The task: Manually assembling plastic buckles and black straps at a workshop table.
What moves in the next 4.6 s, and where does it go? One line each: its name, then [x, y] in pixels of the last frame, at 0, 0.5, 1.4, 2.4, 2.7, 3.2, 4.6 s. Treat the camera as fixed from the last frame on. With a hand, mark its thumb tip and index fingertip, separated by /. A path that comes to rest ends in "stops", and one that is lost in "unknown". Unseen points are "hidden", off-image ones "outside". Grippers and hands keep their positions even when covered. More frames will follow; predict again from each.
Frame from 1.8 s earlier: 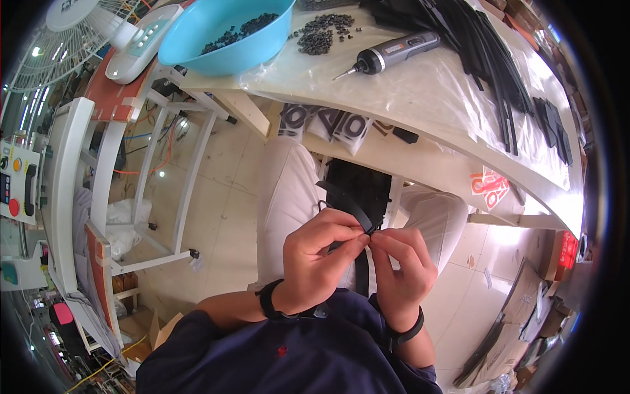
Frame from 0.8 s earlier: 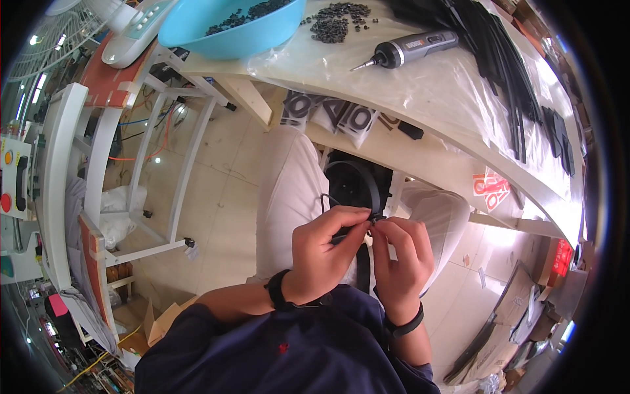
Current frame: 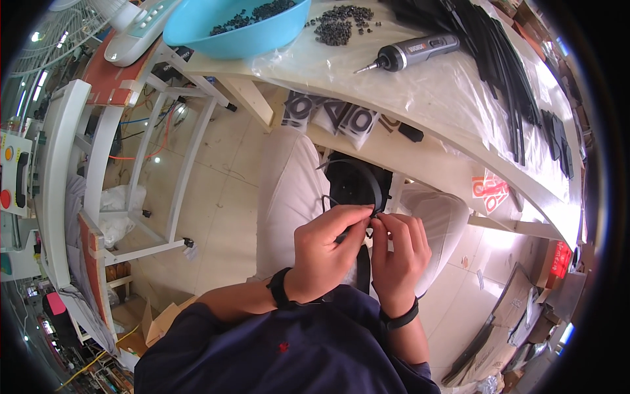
black strap with leather tag: [375, 195] [376, 191] [418, 168] hidden hidden hidden hidden
black strap: hidden hidden hidden [513, 127] [494, 169] [489, 188] [404, 202]
left hand: [361, 218]/[365, 207] [362, 218]/[366, 207] [385, 190]/[425, 154] [498, 110]/[500, 99] [476, 214]/[474, 187] [453, 222]/[456, 227] [349, 248]/[366, 247]
right hand: [376, 226]/[383, 217] [376, 225]/[382, 216] [408, 228]/[412, 227] [519, 162]/[522, 165] [474, 228]/[475, 229] [486, 205]/[477, 195] [433, 191]/[425, 161]

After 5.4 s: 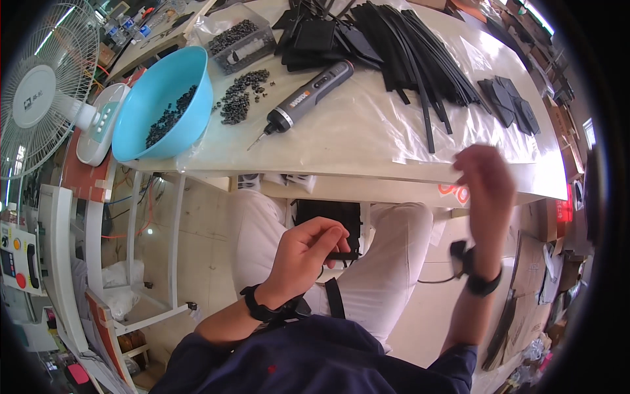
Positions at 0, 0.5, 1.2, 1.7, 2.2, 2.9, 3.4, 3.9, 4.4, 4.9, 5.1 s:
black strap: [330, 258] [321, 260] [352, 261] [331, 261] [334, 255] [336, 257] [334, 255] [338, 257] [325, 249] [329, 271] [324, 266]
black leather tag: hidden [497, 98] [377, 255] [346, 262] [329, 259] [331, 259] [329, 257] [340, 259] [332, 250] [328, 283] [335, 283]
left hand: [339, 231]/[349, 235] [322, 235]/[340, 241] [339, 267]/[352, 271] [328, 262]/[334, 278] [322, 265]/[331, 271] [316, 266]/[327, 264] [317, 265]/[327, 259] [321, 268]/[332, 259] [316, 270]/[326, 261] [312, 279]/[316, 265] [312, 276]/[321, 259]
right hand: [462, 161]/[461, 153] [508, 110]/[504, 87] [384, 265]/[384, 258] [355, 277]/[350, 260] [334, 283]/[337, 255] [346, 270]/[343, 257] [346, 270]/[343, 259] [347, 267]/[349, 246] [343, 274]/[327, 259] [333, 281]/[333, 262] [331, 284]/[335, 272]

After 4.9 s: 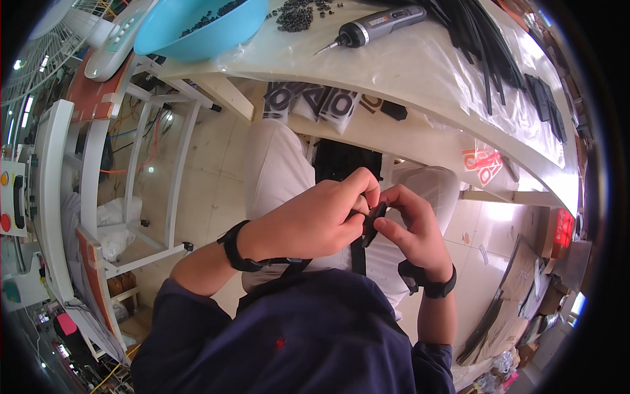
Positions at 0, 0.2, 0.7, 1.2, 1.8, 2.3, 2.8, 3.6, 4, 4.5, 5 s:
black strap: [375, 211] [370, 204] [366, 190] [366, 183] [289, 144] [252, 140] [283, 141] [354, 230] [400, 229] [380, 238] [393, 240]
black leather tag: [372, 225] [380, 226] [375, 227] [379, 221] [308, 188] [278, 187] [291, 188] [335, 239] [334, 244] [331, 250] [324, 246]
small black buckle: hidden hidden hidden hidden hidden [318, 21] hidden hidden hidden [363, 283] [360, 291]
left hand: [357, 217]/[366, 200] [357, 214]/[371, 194] [354, 217]/[361, 202] [367, 215]/[366, 208] [295, 177]/[297, 168] [271, 172]/[272, 164] [280, 174]/[282, 162] [338, 274]/[334, 274] [339, 286]/[335, 291] [339, 289]/[336, 296] [324, 292]/[331, 287]
right hand: [377, 223]/[377, 202] [374, 228]/[378, 215] [381, 223]/[392, 214] [378, 213]/[387, 209] [362, 35]/[360, 31] [326, 22]/[321, 19] [331, 28]/[327, 12] [355, 267]/[378, 289] [348, 296]/[383, 317] [353, 307]/[382, 322] [344, 312]/[378, 326]

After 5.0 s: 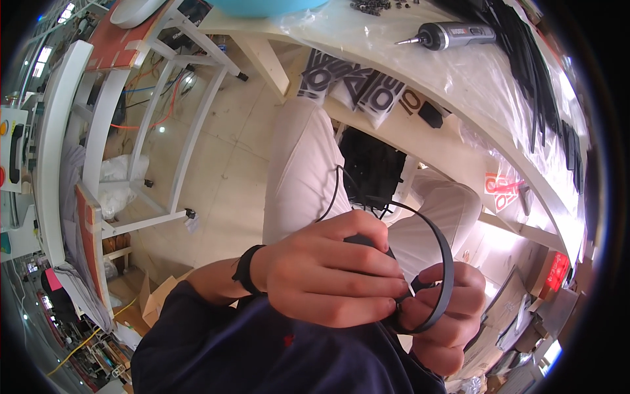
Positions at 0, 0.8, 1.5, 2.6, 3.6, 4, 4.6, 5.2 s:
black strap: [447, 261] [441, 248] [456, 246] [435, 230] [416, 212] [423, 203] [412, 199] [413, 198]
black leather tag: [376, 254] [370, 243] [377, 247] hidden [398, 262] [400, 253] [397, 248] [396, 247]
small black buckle: [400, 305] hidden hidden [410, 279] [412, 246] [416, 239] [408, 234] [408, 230]
left hand: [376, 307]/[380, 301] [384, 293]/[387, 292] [392, 297]/[388, 298] [398, 284]/[401, 267] [398, 250]/[396, 243] [398, 245]/[397, 236] [396, 233]/[397, 222] [392, 226]/[398, 211]
right hand: [379, 324]/[412, 342] [388, 316]/[412, 326] [394, 318]/[425, 322] [395, 284]/[420, 281] [404, 251]/[434, 230] [407, 248]/[431, 223] [401, 240]/[426, 219] [405, 235]/[429, 214]

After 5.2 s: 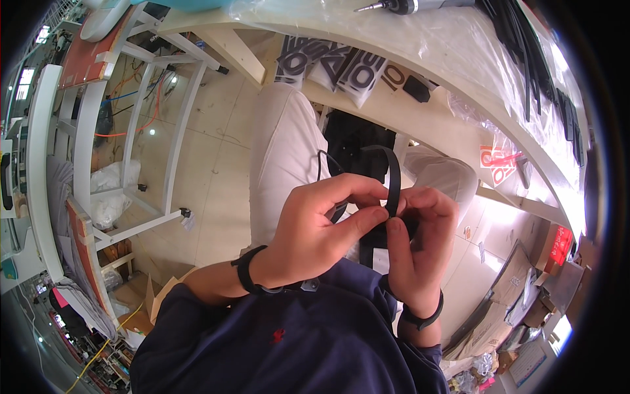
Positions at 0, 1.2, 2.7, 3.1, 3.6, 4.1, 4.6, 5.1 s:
black strap: [395, 179] [297, 108] [379, 141] [377, 143] [369, 142] [371, 143] [370, 145] [363, 142]
black leather tag: [380, 234] [296, 155] hidden hidden hidden hidden hidden hidden
small black buckle: [392, 215] hidden [398, 180] hidden hidden hidden hidden [386, 177]
small black strap loop: hidden outside [397, 191] [396, 195] hidden hidden hidden [387, 181]
left hand: [374, 212]/[379, 195] [295, 143]/[298, 129] [376, 189]/[398, 168] unknown
right hand: [390, 221]/[413, 196] outside [398, 197]/[407, 192] [395, 191]/[407, 185] [390, 189]/[400, 182] [388, 184]/[400, 188] [389, 179]/[397, 186] [382, 187]/[395, 176]

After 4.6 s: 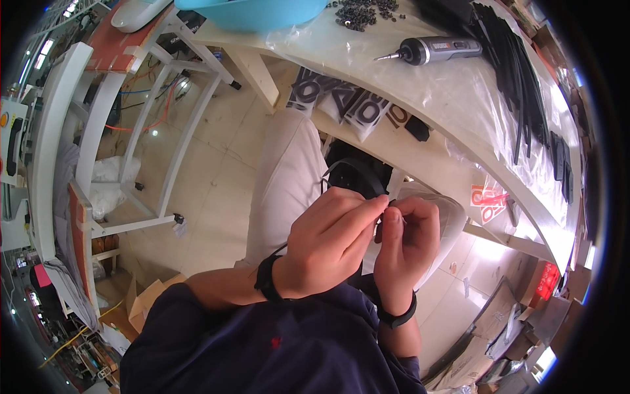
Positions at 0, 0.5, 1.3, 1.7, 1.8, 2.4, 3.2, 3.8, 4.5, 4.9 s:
black strap: [371, 177] [366, 174] [365, 177] [365, 175] [365, 174] [366, 171] [418, 114] outside hidden hidden
black leather tag: hidden hidden hidden hidden hidden hidden [388, 164] outside hidden hidden
black strap: [518, 121] [518, 121] [518, 121] [518, 121] [518, 121] [518, 121] [518, 121] [518, 121] [519, 124] [485, 200]
left hand: [365, 209]/[382, 197] [362, 205]/[379, 194] [359, 207]/[374, 194] [359, 206]/[374, 194] [357, 206]/[374, 193] [356, 205]/[374, 192] [384, 132]/[404, 99] outside [515, 152]/[503, 145] [500, 185]/[492, 184]
right hand: [384, 209]/[391, 215] [378, 215]/[390, 206] [385, 215]/[391, 210] [377, 212]/[386, 205] [377, 209]/[386, 202] [381, 213]/[385, 207] [410, 200]/[424, 180] [429, 213]/[443, 196] [515, 165]/[518, 171] [434, 275]/[436, 271]

